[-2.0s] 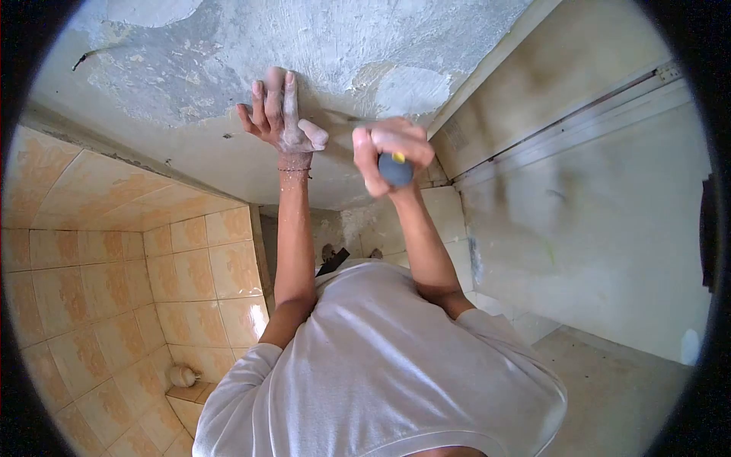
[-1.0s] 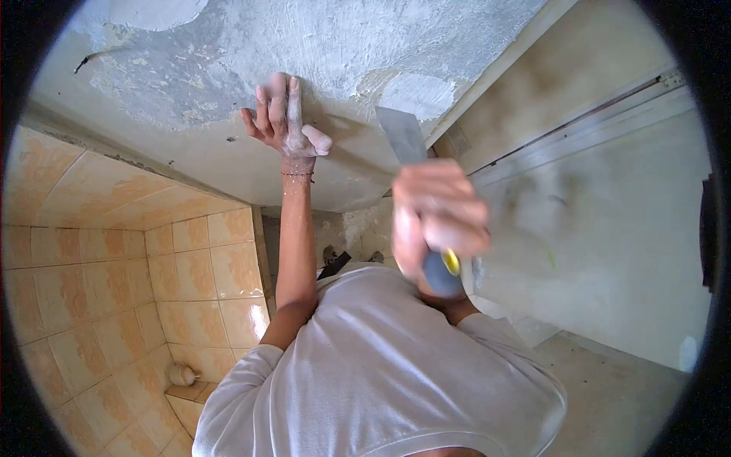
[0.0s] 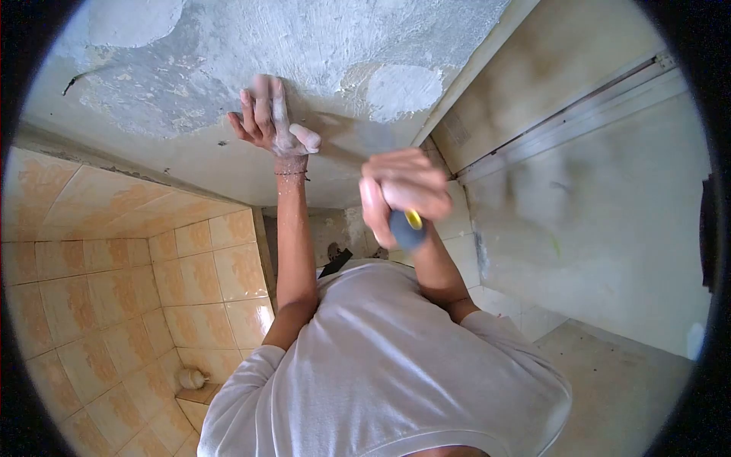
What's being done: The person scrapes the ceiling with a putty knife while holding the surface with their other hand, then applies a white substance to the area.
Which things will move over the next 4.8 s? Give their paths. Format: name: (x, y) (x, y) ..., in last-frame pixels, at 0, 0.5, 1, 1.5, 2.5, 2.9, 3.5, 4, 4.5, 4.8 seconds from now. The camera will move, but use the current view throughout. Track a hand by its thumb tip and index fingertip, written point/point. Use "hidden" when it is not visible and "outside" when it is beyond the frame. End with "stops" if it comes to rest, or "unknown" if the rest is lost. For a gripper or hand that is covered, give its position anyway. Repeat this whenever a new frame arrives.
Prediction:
putty knife with gray and yellow handle: (400, 200) (415, 184) (392, 163) (398, 186) (398, 166) (400, 169) (389, 164) (413, 170) (429, 162) (444, 162)
left hand: (308, 131)/(278, 80) (315, 141)/(277, 80) (309, 134)/(276, 80) (309, 136)/(277, 80) (295, 123)/(276, 80) (295, 122)/(277, 80) (316, 140)/(275, 81) (306, 134)/(275, 80) (310, 136)/(274, 81) (313, 138)/(276, 80)
right hand: (366, 168)/(395, 193) (385, 158)/(421, 189) (369, 137)/(394, 165) (364, 164)/(395, 192) (372, 149)/(400, 170) (375, 156)/(407, 184) (365, 145)/(394, 171) (393, 154)/(419, 184) (410, 143)/(434, 171) (429, 142)/(444, 172)

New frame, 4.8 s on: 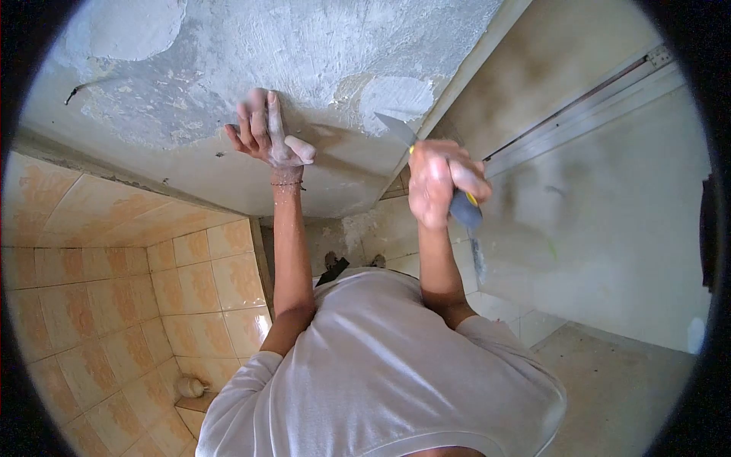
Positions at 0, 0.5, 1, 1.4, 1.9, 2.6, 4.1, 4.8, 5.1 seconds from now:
putty knife with gray and yellow handle: (434, 171) (433, 155) (490, 161) (474, 128) (465, 121) (523, 166) (492, 157) (477, 157) (481, 173)
left hand: (307, 150)/(271, 93) (310, 154)/(273, 93) (306, 149)/(271, 93) (306, 148)/(271, 93) (306, 150)/(272, 93) (308, 151)/(272, 92) (302, 139)/(271, 92) stops
right hand: (418, 153)/(434, 181) (433, 134)/(443, 160) (524, 149)/(508, 179) (528, 119)/(507, 148) (521, 125)/(505, 157) (533, 168)/(534, 177) (476, 136)/(482, 158) (462, 135)/(483, 163) (467, 166)/(485, 183)

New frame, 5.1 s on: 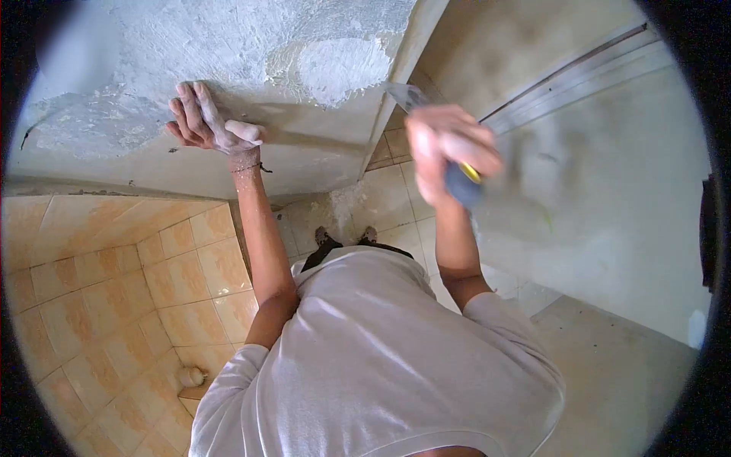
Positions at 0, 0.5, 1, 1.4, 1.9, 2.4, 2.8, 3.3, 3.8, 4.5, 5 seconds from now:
putty knife with gray and yellow handle: (437, 139) (407, 134) (403, 161) (404, 165) (385, 142) (385, 160) (387, 180) (369, 182) (355, 158) (361, 150) (367, 145)
left hand: (230, 123)/(201, 81) (234, 128)/(201, 81) (244, 134)/(200, 81) (230, 126)/(201, 81) (248, 137)/(202, 80) (248, 139)/(202, 80) (257, 142)/(205, 80) (269, 127)/(225, 69) (271, 126)/(223, 68) (266, 125)/(222, 69) (263, 126)/(223, 69)
right hand: (416, 133)/(445, 152) (382, 111)/(406, 137) (380, 141)/(411, 167) (374, 144)/(410, 174) (357, 134)/(387, 154) (362, 145)/(392, 169) (358, 166)/(385, 190) (331, 179)/(359, 193) (323, 172)/(344, 179) (327, 180)/(340, 176) (345, 136)/(375, 157)

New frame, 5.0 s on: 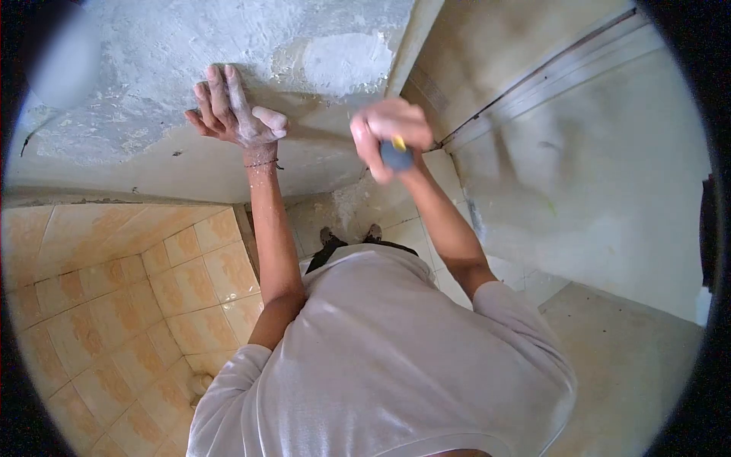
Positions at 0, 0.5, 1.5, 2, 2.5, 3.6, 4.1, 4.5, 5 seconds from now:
putty knife with gray and yellow handle: (391, 139) (395, 166) (374, 146) (380, 169) (349, 150) (339, 155) (347, 169) (345, 173) (387, 165)
right hand: (368, 131)/(399, 152) (368, 157)/(407, 178) (351, 139)/(383, 157) (342, 166)/(374, 181) (323, 160)/(346, 170) (313, 163)/(337, 174) (316, 173)/(344, 184) (321, 168)/(352, 183) (376, 139)/(392, 166)

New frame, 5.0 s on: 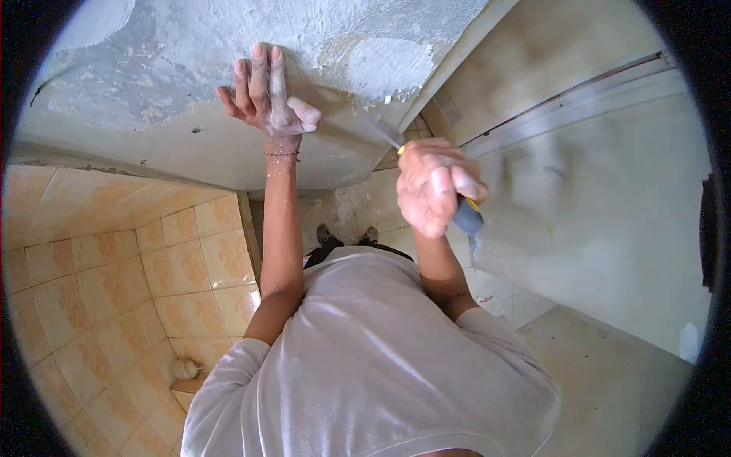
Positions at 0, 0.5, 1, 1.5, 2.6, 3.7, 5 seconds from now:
putty knife with gray and yellow handle: (425, 174) (427, 145) (417, 160) (362, 194) (374, 202) (379, 207) (423, 157)
left hand: (318, 117)/(276, 50) (276, 112)/(258, 66) (291, 126)/(252, 65) (286, 124)/(256, 65) (288, 124)/(257, 66) (291, 129)/(255, 64) (304, 133)/(248, 65)
right hand: (421, 148)/(428, 175) (420, 121)/(423, 150) (413, 133)/(416, 162) (335, 184)/(371, 210) (345, 196)/(380, 219) (345, 207)/(372, 222) (398, 155)/(417, 175)

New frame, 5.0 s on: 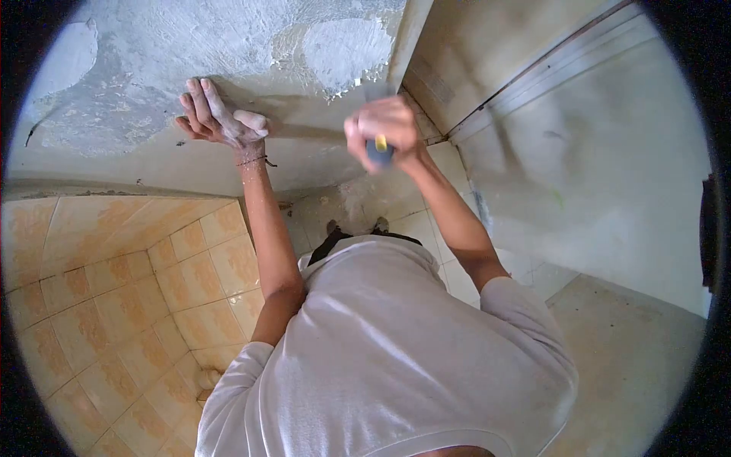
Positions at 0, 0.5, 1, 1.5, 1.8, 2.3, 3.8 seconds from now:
putty knife with gray and yellow handle: (379, 128) (402, 122) (391, 154) (371, 149) (364, 163) (359, 145) (352, 151)
right hand: (354, 131)/(376, 146) (373, 111)/(401, 128) (359, 160)/(387, 171) (330, 164)/(359, 169) (327, 185)/(354, 189) (324, 155)/(352, 165) (319, 157)/(348, 166)

